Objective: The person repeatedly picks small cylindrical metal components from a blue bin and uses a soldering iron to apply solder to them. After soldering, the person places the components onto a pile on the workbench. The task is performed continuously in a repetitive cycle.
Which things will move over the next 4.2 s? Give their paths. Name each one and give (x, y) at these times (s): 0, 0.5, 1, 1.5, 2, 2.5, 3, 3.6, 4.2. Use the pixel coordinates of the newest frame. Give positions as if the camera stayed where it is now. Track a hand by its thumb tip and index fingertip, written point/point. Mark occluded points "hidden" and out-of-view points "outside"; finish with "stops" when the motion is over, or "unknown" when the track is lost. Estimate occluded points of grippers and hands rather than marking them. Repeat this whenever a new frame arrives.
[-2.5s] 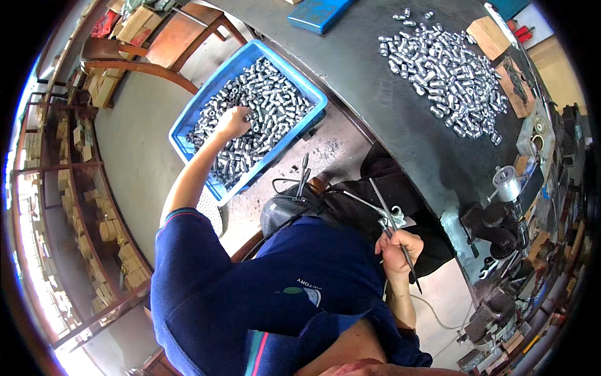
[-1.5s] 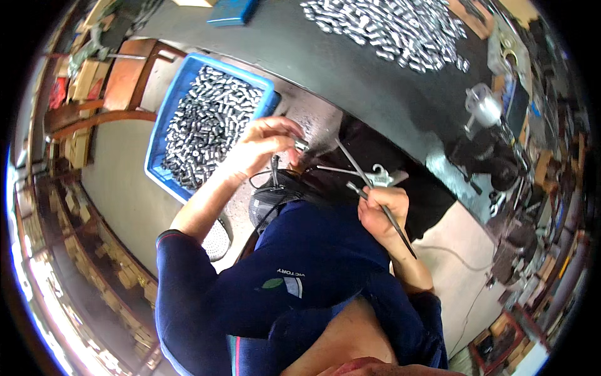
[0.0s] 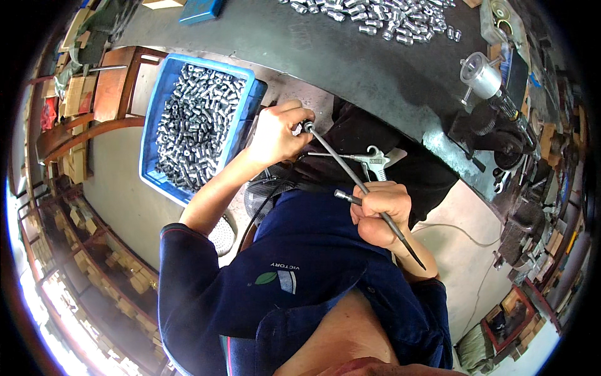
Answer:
long round metal file: (367, 193) (369, 177) (386, 184) (372, 179) (371, 180) (375, 180) (374, 180) (366, 177) (358, 173)
short metal plug gauge: (348, 197) (338, 161) (368, 179) (359, 179) (356, 178) (358, 177) (355, 176) (343, 166) (340, 162)
small cylindrical metal fitting: (306, 126) (321, 126) hidden hidden hidden hidden hidden hidden hidden
small cylindrical metal fitting: hidden hidden hidden hidden hidden hidden (212, 108) (315, 149) (322, 151)
left hand: (305, 132)/(310, 119) (319, 134)/(325, 119) outside (204, 118)/(206, 110) (204, 134)/(201, 131) (206, 143)/(204, 135) (222, 116)/(220, 110) (306, 127)/(321, 154) (327, 156)/(331, 150)
right hand: (366, 215)/(383, 216) (350, 177)/(366, 181) (372, 191)/(388, 203) (364, 192)/(379, 202) (361, 188)/(375, 200) (366, 189)/(377, 199) (359, 192)/(377, 198) (350, 189)/(370, 189) (341, 184)/(359, 185)

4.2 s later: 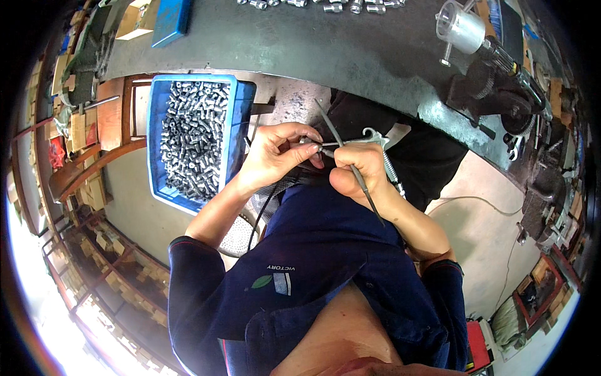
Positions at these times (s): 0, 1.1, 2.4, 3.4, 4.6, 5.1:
long round metal file: (350, 162) (375, 161) (382, 169) (389, 165) (387, 183) (399, 91)
short metal plug gauge: (329, 153) (359, 163) (356, 167) (370, 163) (361, 178) (382, 88)
small cylindrical metal fitting: (309, 144) (279, 116) (280, 66) hidden hidden hidden
left hand: (315, 149)/(319, 141) (288, 121)/(287, 106) (289, 66)/(283, 55) outside (300, 110)/(308, 102) (219, 36)/(220, 27)
right hand: (333, 175)/(353, 174) (368, 178)/(388, 188) (370, 181)/(390, 190) (380, 180)/(394, 190) (369, 198)/(385, 205) (380, 109)/(395, 116)

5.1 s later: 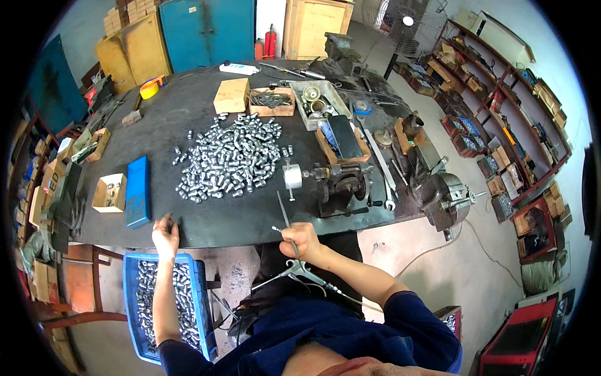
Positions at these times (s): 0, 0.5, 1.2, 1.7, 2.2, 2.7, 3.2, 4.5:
long round metal file: (288, 227) (289, 222) (287, 221) (294, 209) (300, 205) (285, 247) (288, 261) (257, 267)
short metal plug gauge: (278, 230) (278, 212) (276, 212) (282, 207) (289, 202) (276, 249) (280, 264) (244, 272)
left hand: (172, 224)/(171, 217) (172, 227)/(174, 216) (170, 229)/(170, 218) (175, 221)/(175, 211) (177, 279)/(176, 270) (172, 323)/(168, 320) (183, 327)/(177, 326) (227, 282)/(223, 275)
right hand: (283, 243)/(293, 242) (282, 226)/(290, 225) (280, 226)/(288, 225) (284, 222)/(298, 221) (295, 206)/(302, 214) (281, 263)/(298, 256) (285, 280)/(302, 270) (253, 279)/(263, 274)

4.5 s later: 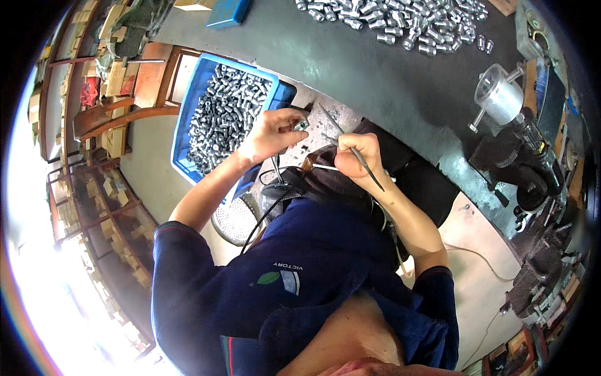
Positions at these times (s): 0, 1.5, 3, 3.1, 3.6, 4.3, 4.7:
long round metal file: (351, 147) (368, 146) (358, 143) (359, 142) (360, 146) (372, 168) (366, 195)
short metal plug gauge: (331, 140) (346, 138) (344, 140) (345, 140) (342, 144) (357, 165) (347, 199)
small cylindrical metal fitting: (300, 126) (329, 129) (334, 133) (334, 133) (329, 137) (315, 120) (319, 117)
left hand: (303, 138)/(304, 124) (322, 142)/(329, 129) (276, 186)/(275, 182) (277, 186)/(278, 184) (281, 165)/(286, 164) (321, 127)/(324, 121) (320, 123)/(324, 110)
right hand: (335, 157)/(351, 159) (353, 152)/(368, 158) (352, 157)/(367, 163) (351, 156)/(366, 162) (345, 157)/(364, 164) (359, 180)/(377, 192) (351, 217)/(377, 223)

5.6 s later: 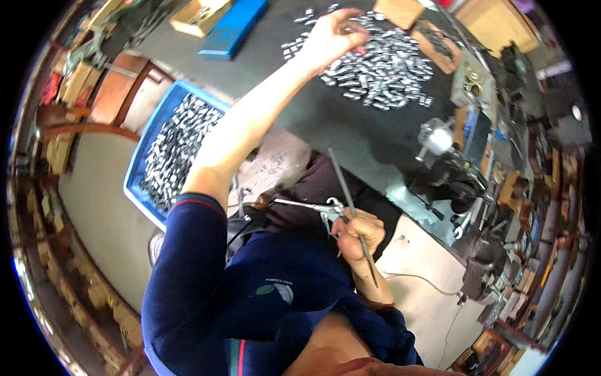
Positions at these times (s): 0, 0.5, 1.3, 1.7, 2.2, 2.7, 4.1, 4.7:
long round metal file: (353, 214) (342, 209) (336, 211) (337, 214) (334, 215) (339, 213) (340, 225) (365, 210)
short metal plug gauge: (342, 215) (329, 209) (324, 209) (324, 214) (319, 212) (322, 202) (324, 225) (350, 206)
small cylindrical metal fitting: hidden hidden hidden hidden (258, 156) (304, 184) (298, 167) (310, 122)
left hand: (367, 33)/(367, 20) (194, 146)/(198, 136) (166, 162)/(161, 159) (174, 168)/(172, 163) (253, 147)/(252, 141) (299, 169)/(307, 187) (296, 173)/(301, 161) (313, 127)/(316, 116)
right hand: (341, 225)/(354, 236) (331, 228)/(349, 233) (324, 226)/(344, 231) (326, 234)/(343, 234) (320, 225)/(340, 230) (326, 216)/(343, 223) (333, 238)/(348, 243) (360, 221)/(370, 230)

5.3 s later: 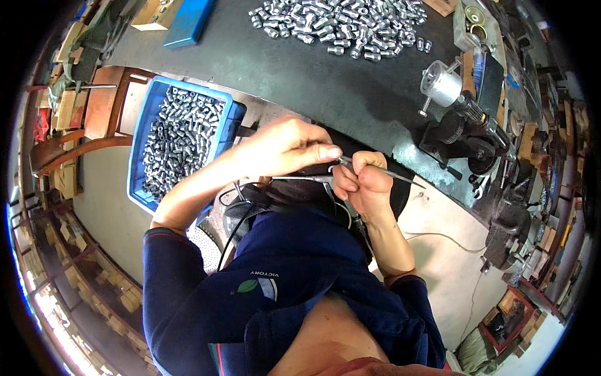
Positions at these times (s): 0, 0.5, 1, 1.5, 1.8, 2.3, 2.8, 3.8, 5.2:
long round metal file: (372, 167) (363, 172) (342, 175) (318, 184) (322, 183) (334, 181) (341, 174) (359, 171) (325, 171)
short metal plug gauge: (346, 164) (331, 168) (320, 170) (310, 178) (305, 180) (309, 174) (314, 168) hidden (306, 169)
small cylindrical metal fitting: (331, 153) (303, 139) (279, 128) (298, 173) (293, 177) (283, 148) (300, 162) hidden hidden
left hand: (338, 153)/(324, 152) (309, 151)/(305, 143) (281, 129)/(295, 118) (309, 170)/(295, 186) (301, 182)/(292, 191) (287, 151)/(294, 148) (299, 154)/(301, 169) (312, 168)/(316, 163) (201, 133)/(210, 128)
right hand: (357, 174)/(371, 183) (348, 184)/(363, 188) (327, 186)/(347, 191) (307, 195)/(319, 197) (311, 191)/(324, 197) (317, 188)/(331, 193) (323, 180)/(333, 189) (336, 170)/(348, 178) (318, 183)/(333, 190)

